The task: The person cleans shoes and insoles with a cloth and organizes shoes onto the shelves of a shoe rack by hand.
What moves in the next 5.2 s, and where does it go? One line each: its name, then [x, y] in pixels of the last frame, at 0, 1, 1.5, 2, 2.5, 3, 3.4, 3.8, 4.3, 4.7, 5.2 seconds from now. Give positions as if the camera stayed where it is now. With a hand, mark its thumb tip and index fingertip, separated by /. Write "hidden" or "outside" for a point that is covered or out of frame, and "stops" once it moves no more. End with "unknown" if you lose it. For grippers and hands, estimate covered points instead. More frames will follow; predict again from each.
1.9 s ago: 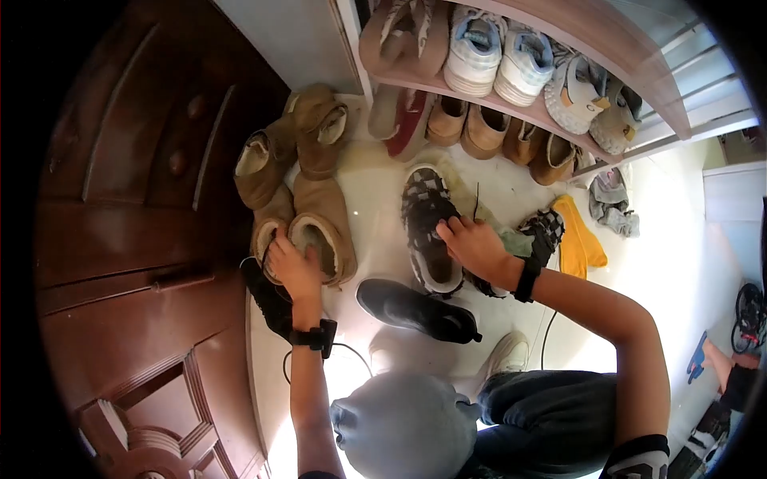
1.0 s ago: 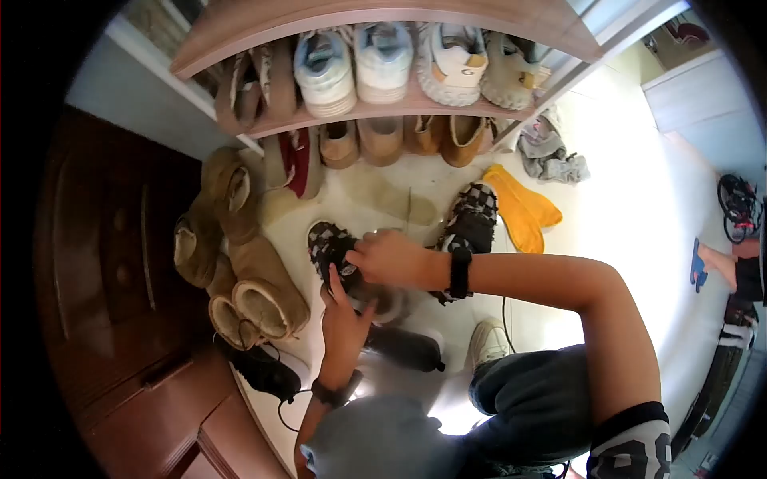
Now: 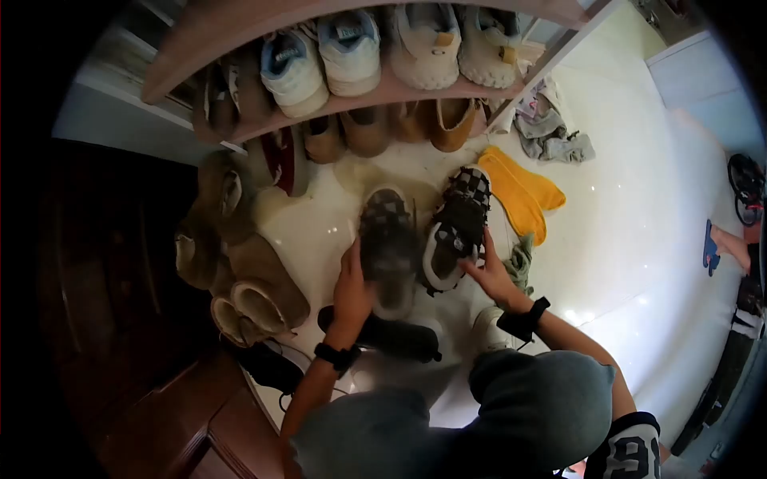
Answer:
black and grey checkered sneaker: [388, 248] outside outside outside outside outside outside outside stops
black and grey checkered sneaker: [457, 228] outside outside outside outside outside outside stops
black sneaker with white sole: [386, 336] [386, 336] [386, 336] [386, 336] [386, 336] [386, 336] [386, 336] [386, 336] [386, 336] [372, 343] [378, 316]
black sneaker with white sole: [266, 365] [266, 365] [266, 365] [266, 365] [266, 365] [266, 365] [266, 365] [266, 365] [266, 365] [250, 357] [272, 365]
left hand: [371, 281]/[363, 241] [271, 15]/[254, 61] outside outside outside outside outside [226, 307]/[224, 298] [264, 329]/[250, 318] [262, 349]/[245, 342] [312, 383]/[300, 381]
right hand: [461, 262]/[483, 226] [641, 47]/[629, 2] [605, 6]/outside outside unknown

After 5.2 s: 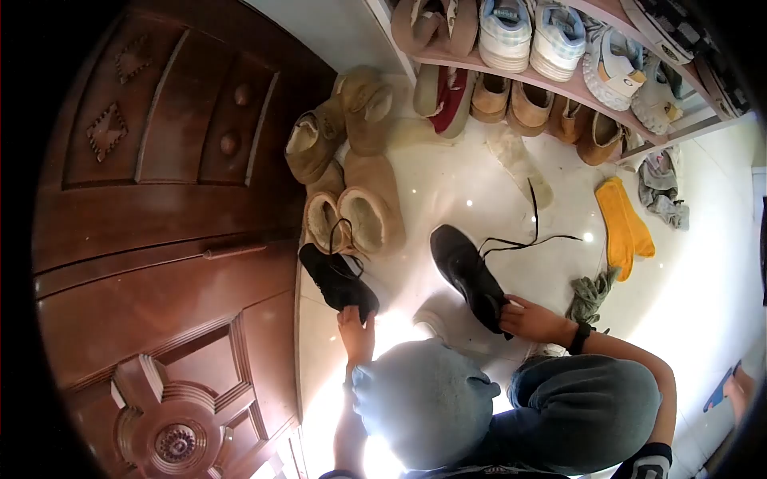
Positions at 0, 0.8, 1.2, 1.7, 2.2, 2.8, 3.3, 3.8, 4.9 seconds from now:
black sneaker with white sole: [471, 278] [561, 218] [568, 216] [567, 209] [589, 215] [633, 212] [449, 241] [502, 224] hidden
black sneaker with white sole: [338, 283] [444, 290] [535, 286] [524, 273] [524, 241] [524, 241] [524, 241] [524, 241] [564, 252]
left hand: [372, 315]/[359, 308] [412, 344]/[410, 332] [485, 335]/[483, 319] [497, 333]/[501, 319] [469, 210]/[457, 203] [543, 315]/[554, 303] [414, 271]/[416, 249] [414, 251]/[414, 223] [475, 247]/[488, 213]
right hand: [512, 329]/[504, 326] [559, 283]/[567, 261] [571, 267]/[585, 246] [584, 267]/[600, 239] [600, 271]/[617, 243] [650, 276]/[667, 245] [476, 316]/[473, 300] [495, 297]/[493, 288] [551, 272]/[559, 262]

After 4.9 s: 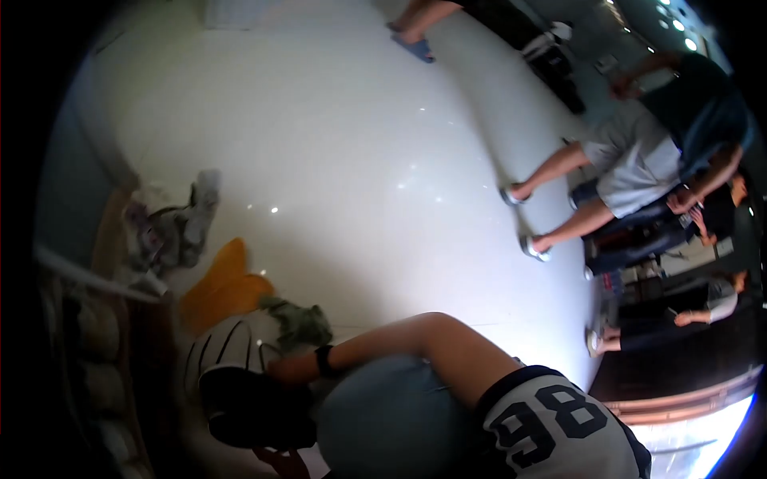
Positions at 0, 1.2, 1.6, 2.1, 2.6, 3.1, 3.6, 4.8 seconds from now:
black sneaker with white sole: [254, 405] [232, 392] [226, 399] [225, 403] [221, 424] [237, 410] [242, 395] outside
left hand: [283, 446]/[251, 441] [263, 415]/[260, 415] [229, 421]/[240, 417] [224, 432]/[232, 425] [185, 420]/[183, 409] [290, 452]/[274, 457] [295, 443]/[277, 443] unknown
right hand: [280, 388]/[270, 373] [264, 380]/[256, 374] [254, 398]/[242, 390] [248, 407]/[239, 402] [239, 378]/[239, 379] [219, 401]/[203, 395] [281, 391]/[271, 375] outside

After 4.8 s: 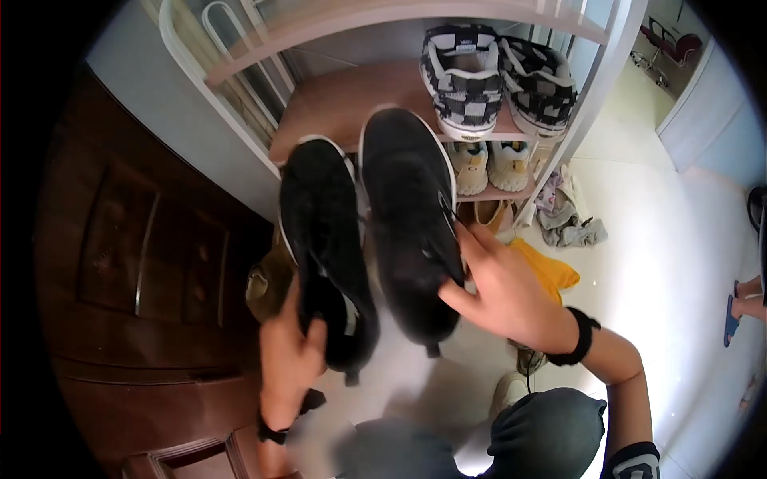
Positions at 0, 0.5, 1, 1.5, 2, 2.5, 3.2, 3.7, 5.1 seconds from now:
black sneaker with white sole: [326, 251] [315, 138] [320, 111] [329, 114] [322, 141] stops
black sneaker with white sole: [411, 225] [390, 126] [378, 108] [389, 104] [381, 97] stops
pair of yellow insoles: [546, 268] [546, 268] [546, 268] [546, 268] [546, 268] [538, 271] [535, 260] [517, 276] [422, 317]
beige insole: hidden [439, 262] [439, 262] [439, 262] [439, 262] [439, 262] [439, 262] [439, 262] [470, 286]
left hand: [313, 319]/[298, 268] [292, 128]/[296, 138] [289, 89]/[292, 97] [298, 87]/[317, 91] [315, 185]/[309, 158] [356, 344]/[358, 332] [359, 351]/[360, 341] [365, 344]/[364, 330] [417, 352]/[414, 350]
right hand: [452, 277]/[456, 225] [391, 98]/[411, 111] [365, 144]/[393, 84] [383, 120]/[406, 67] [416, 215]/[415, 168] [548, 290]/[559, 272] [550, 260]/[551, 257] [536, 276]/[534, 268] [482, 300]/[476, 294]

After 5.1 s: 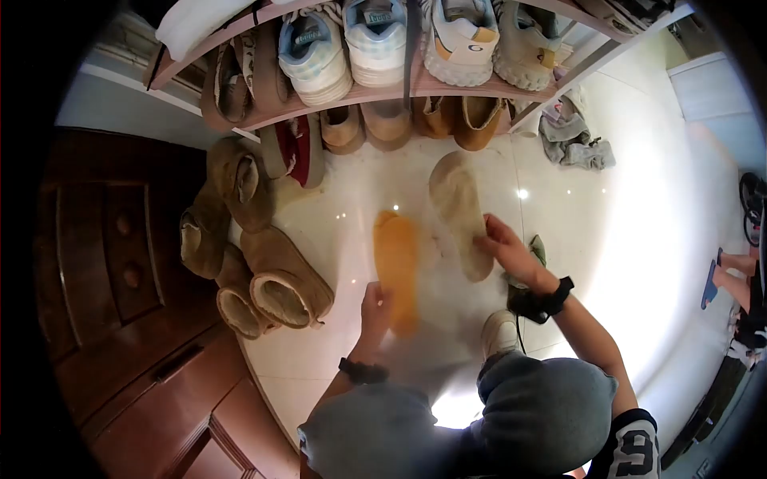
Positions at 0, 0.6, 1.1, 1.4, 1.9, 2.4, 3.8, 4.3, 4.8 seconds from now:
pair of yellow insoles: [395, 269] [397, 282] [399, 271] [399, 271] [399, 271] [399, 271] [388, 268] [385, 256] [405, 225]
beige insole: [460, 216] [427, 268] [427, 265] [436, 272] [439, 264] [443, 291] hidden hidden hidden
beige insole: [294, 198] [294, 198] [294, 198] [302, 199] [316, 202] [410, 275] [424, 282] [420, 262] [416, 234]
left hand: [390, 291]/[386, 287] [391, 297]/[377, 276] [366, 256]/[352, 237] [310, 203]/[308, 196] [314, 221]/[317, 219] [397, 314]/[400, 289] [424, 326]/[424, 315] [411, 300]/[403, 285] [404, 263]/[395, 242]
right hand: [476, 236]/[467, 225] [437, 294]/[433, 266] [437, 256]/[442, 238] [446, 262]/[453, 260] [454, 260]/[460, 261] [449, 267]/[441, 267] [441, 286]/[439, 268] [432, 268]/[436, 250] [418, 256]/[426, 228]

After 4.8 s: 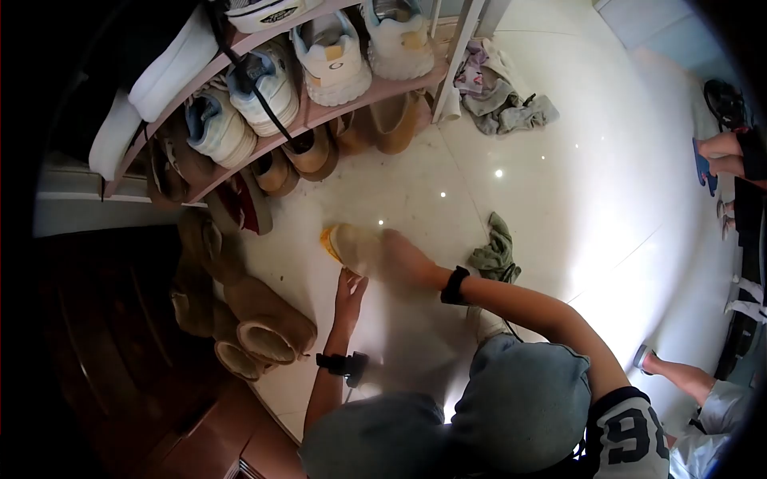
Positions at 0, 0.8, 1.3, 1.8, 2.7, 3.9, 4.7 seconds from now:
black sneaker with white sole: [102, 126] [102, 126] [102, 126] [92, 117] [95, 108] [87, 95] [86, 91]
pair of yellow insoles: [339, 245] [206, 260] [100, 290] [90, 263] hidden [64, 198] [62, 207]
beige insole: [362, 249] [289, 259] [95, 235] [98, 207] hidden [77, 164] [85, 169]
left hand: [365, 278]/[354, 261] [315, 311]/[279, 277] [115, 291]/[100, 273] [114, 266]/[105, 241] unknown
right hand: [377, 268]/[377, 239] [306, 260]/[291, 248] [80, 213]/[97, 216] unknown

